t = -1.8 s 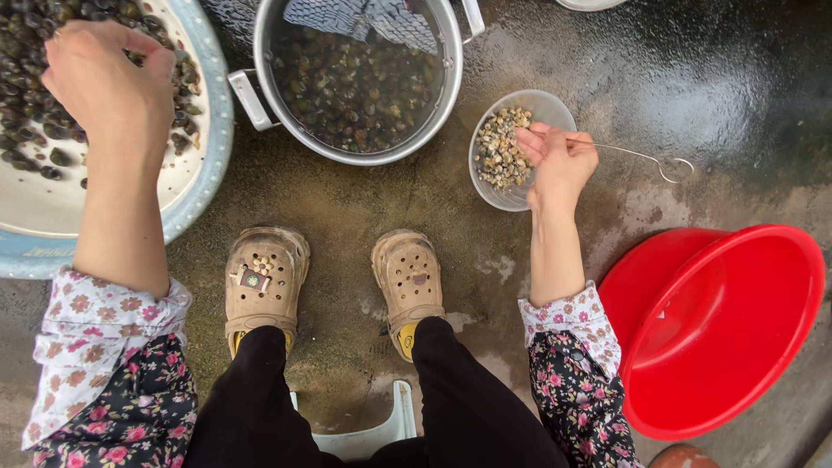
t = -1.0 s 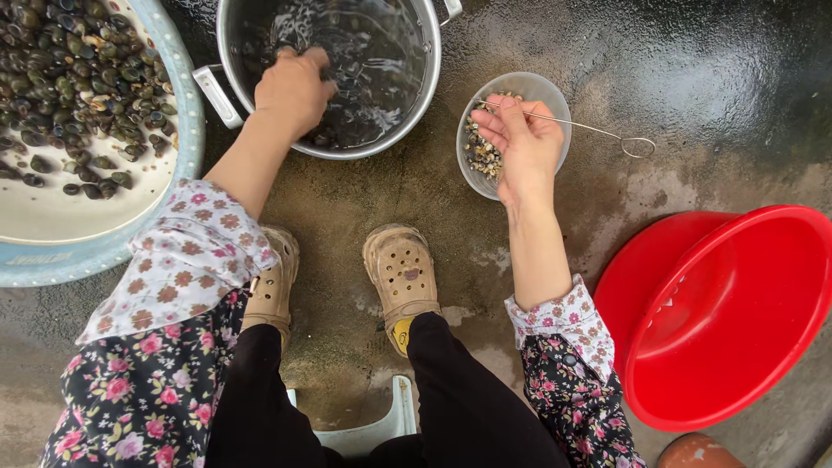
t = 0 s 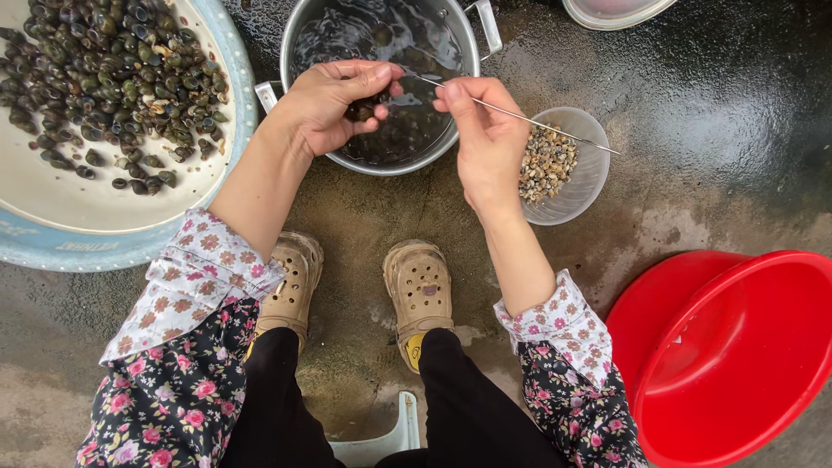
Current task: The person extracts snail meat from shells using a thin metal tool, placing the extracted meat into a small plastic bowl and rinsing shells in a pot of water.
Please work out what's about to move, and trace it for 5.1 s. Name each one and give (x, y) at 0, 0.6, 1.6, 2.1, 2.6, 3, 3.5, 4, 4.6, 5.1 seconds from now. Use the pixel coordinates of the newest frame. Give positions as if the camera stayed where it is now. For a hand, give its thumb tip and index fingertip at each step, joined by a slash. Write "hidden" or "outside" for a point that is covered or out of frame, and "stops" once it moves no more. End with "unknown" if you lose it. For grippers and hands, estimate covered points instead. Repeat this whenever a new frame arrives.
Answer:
thin metal pick with loop end: (512, 114) (485, 139) (500, 120) (487, 146) (484, 150) (507, 116) (508, 120) (628, 163) (620, 148) (502, 146)
handful of dark snails: (368, 101) (359, 98) (367, 97) (379, 105) (373, 109) (363, 107) (376, 111) (134, 100) (348, 115) (367, 126)
pale piece of snail meat: hidden hidden hidden (406, 72) (420, 62) (419, 75) (414, 77) hidden hidden hidden
left hand: (386, 69)/(396, 73) (377, 69)/(386, 62) (383, 65)/(397, 59) (390, 54)/(396, 82) (390, 56)/(381, 93) (385, 76)/(394, 70) (408, 80)/(406, 87) (127, 29)/(148, 50) (361, 67)/(371, 81) (385, 85)/(397, 89)
right hand: (451, 89)/(446, 89) (414, 90)/(414, 86) (429, 86)/(425, 86) (424, 92)/(424, 86) (437, 92)/(439, 84) (463, 91)/(452, 88) (456, 94)/(448, 86) (575, 149)/(573, 154) (552, 118)/(549, 123) (429, 109)/(431, 106)

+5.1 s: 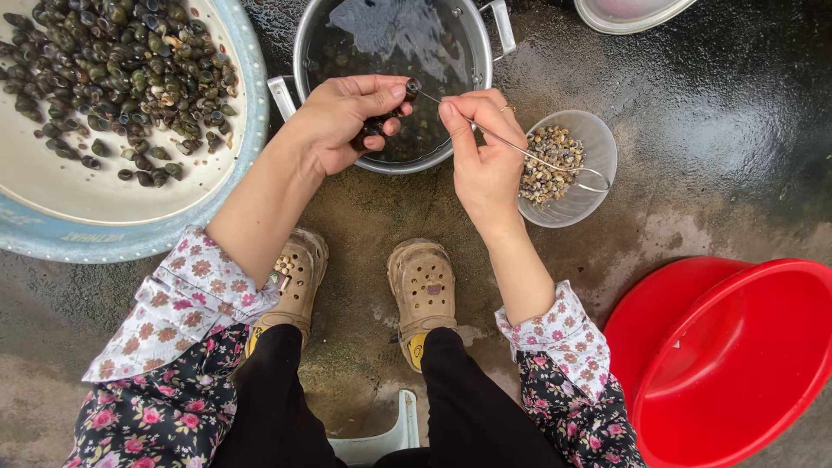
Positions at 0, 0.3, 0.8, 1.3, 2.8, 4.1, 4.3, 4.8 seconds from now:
thin metal pick with loop end: (516, 147) (513, 149) (510, 158) (485, 187) (532, 137) stops
pale piece of snail meat: hidden hidden hidden (415, 92) (448, 91) hidden hidden hidden
left hand: (398, 83)/(409, 87) (407, 98)/(415, 84) (412, 101)/(421, 92) (396, 88)/(377, 112) (397, 78)/(403, 83) (391, 78)/(395, 76) (391, 102)/(387, 89) (404, 80)/(417, 82)
right hand: (443, 108)/(446, 106) (440, 109)/(444, 111) (444, 113)/(444, 112) (435, 119)/(440, 111) (492, 111)/(483, 109) (469, 111)/(463, 116) stops

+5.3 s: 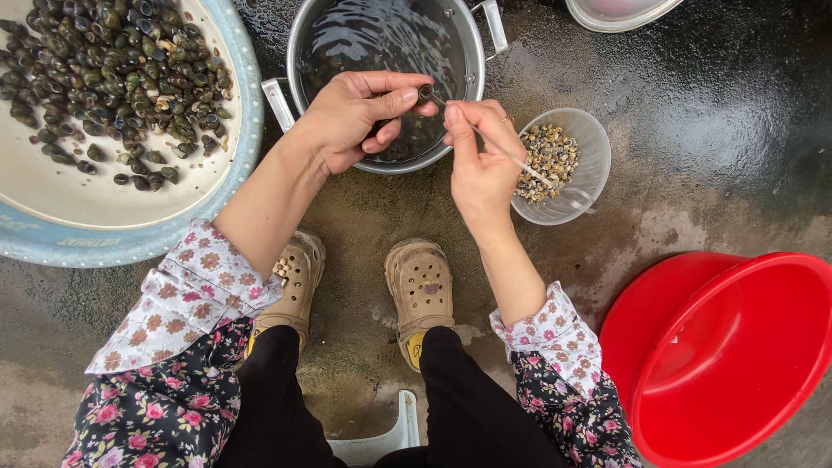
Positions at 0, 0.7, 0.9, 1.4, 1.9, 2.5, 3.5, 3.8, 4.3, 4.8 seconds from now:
thin metal pick with loop end: (514, 159) (521, 150) (518, 158) (498, 173) (531, 146) (510, 133) (471, 109) (452, 112) (445, 119) (444, 112)
handful of dark snails: (386, 120) (385, 115) (385, 120) (388, 126) (306, 110) hidden hidden (323, 133) (375, 140) (376, 138)
pale piece of snail meat: hidden hidden hidden (424, 88) (441, 87) (423, 89) (453, 87) (434, 96) (424, 107) (425, 97)
left hand: (410, 95)/(425, 82) (412, 93)/(425, 77) (415, 96)/(429, 79) (404, 78)/(394, 115) (316, 59)/(297, 93) (422, 102)/(420, 81) (200, 71)/(178, 31) (359, 88)/(365, 103) (412, 110)/(414, 116) (419, 100)/(415, 113)
right hand: (451, 111)/(446, 110) (457, 107)/(454, 108) (454, 109)/(450, 106) (445, 116)/(448, 109) (480, 109)/(474, 101) (463, 107)/(454, 100) (483, 104)/(472, 107) (464, 105)/(453, 114) (456, 110)/(445, 121) (454, 108)/(441, 116)

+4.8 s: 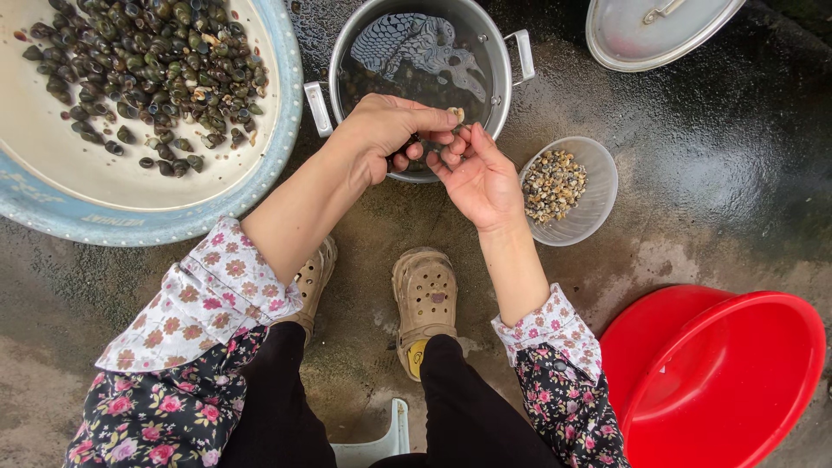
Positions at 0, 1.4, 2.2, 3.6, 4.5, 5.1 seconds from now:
thin metal pick with loop end: (471, 130) (507, 152) (510, 154) (511, 158) (480, 128) (482, 129)
left hand: (451, 117)/(445, 128) (447, 117)/(448, 124) (451, 118)/(448, 124) (456, 123)/(453, 126) (469, 115)/(459, 122) (466, 113)/(457, 117)

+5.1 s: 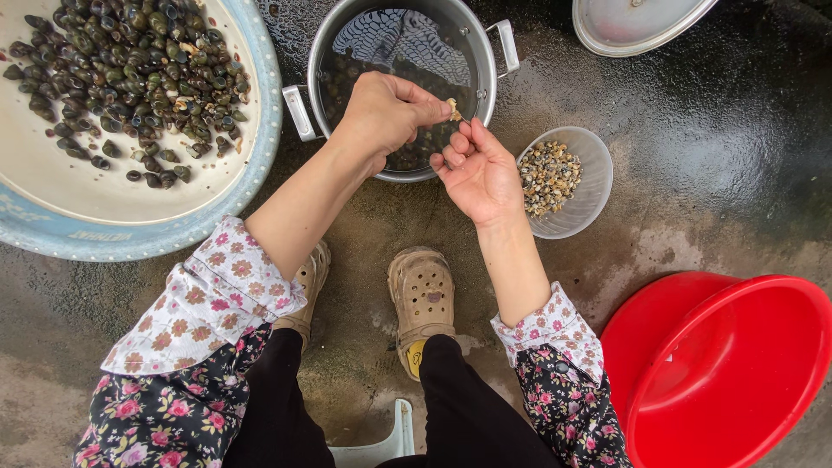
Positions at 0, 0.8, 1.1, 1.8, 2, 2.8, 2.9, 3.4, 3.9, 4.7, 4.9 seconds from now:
thin metal pick with loop end: (468, 122) (641, 207) (644, 210) (689, 160) (666, 143) (622, 204) (634, 201) (666, 180) (649, 205) (599, 277) (591, 276)
handful of dark snails: hidden hidden hidden (362, 82) (398, 78) (400, 150) (400, 140) (381, 131) (385, 127) (390, 121) (378, 125)
left hand: (449, 107)/(440, 112) (368, 109)/(365, 93) (363, 105)/(357, 96) (398, 61)/(394, 62) (429, 52)/(424, 67) (439, 82)/(443, 94) (435, 77)/(447, 84) (431, 51)/(449, 44) (436, 45)/(454, 39) (397, 21)/(381, 99) (395, 34)/(367, 98)
right hand: (478, 122)/(468, 129) (594, 179)/(589, 184) (596, 189)/(592, 194) (638, 123)/(625, 130) (595, 109)/(583, 110) (511, 150)/(507, 153) (518, 149)/(509, 143) (511, 117)/(504, 112) (520, 127)/(513, 127) (503, 180)/(505, 172) (499, 175)/(501, 167)

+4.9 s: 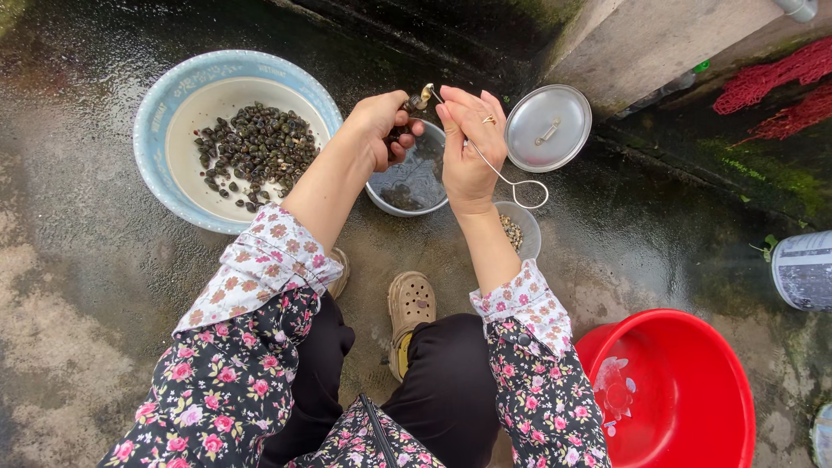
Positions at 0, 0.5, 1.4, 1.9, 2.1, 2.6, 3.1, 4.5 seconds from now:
thin metal pick with loop end: (484, 159) (498, 151) (513, 144) (505, 140) (509, 143) (514, 151) (497, 147) (493, 143)
pale piece of snail meat: (428, 91) (435, 92) (451, 103) (442, 103) (445, 105) (465, 101) (450, 101) (440, 106)
left hand: (408, 97)/(394, 114) (422, 77)/(429, 88) (293, 87)/(301, 105) (442, 115)/(440, 115) (438, 119)/(434, 120) (428, 110)/(424, 118) (414, 92)/(415, 110) (437, 100)/(430, 114)
right hand: (443, 107)/(443, 105) (451, 104)/(450, 104) (485, 111)/(479, 114) (478, 111)/(470, 116) (483, 113)/(476, 116) (495, 115)/(486, 119) (477, 111)/(464, 121) (469, 114)/(459, 125)

